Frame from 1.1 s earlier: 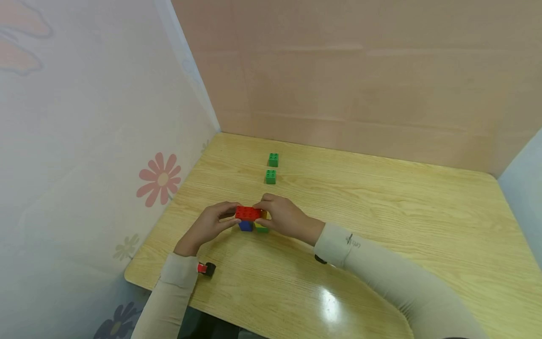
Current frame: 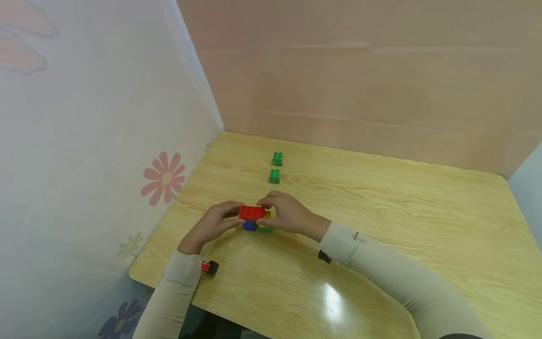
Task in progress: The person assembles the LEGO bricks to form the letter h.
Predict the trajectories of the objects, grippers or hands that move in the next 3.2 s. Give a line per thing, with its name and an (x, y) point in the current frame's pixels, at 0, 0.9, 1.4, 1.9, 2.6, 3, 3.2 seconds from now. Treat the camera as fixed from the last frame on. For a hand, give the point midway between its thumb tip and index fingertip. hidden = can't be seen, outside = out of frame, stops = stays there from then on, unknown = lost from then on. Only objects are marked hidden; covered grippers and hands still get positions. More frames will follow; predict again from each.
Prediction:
right hand: (260, 216) (276, 179) (277, 176) (277, 176) (280, 179) (278, 181) (275, 180)

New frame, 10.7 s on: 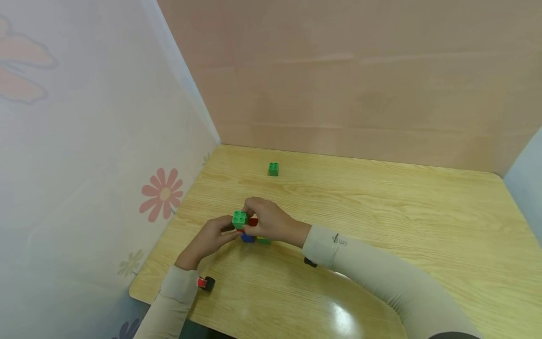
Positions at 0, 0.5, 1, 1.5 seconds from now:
left hand: (246, 232) (242, 225) (240, 221) (240, 221)

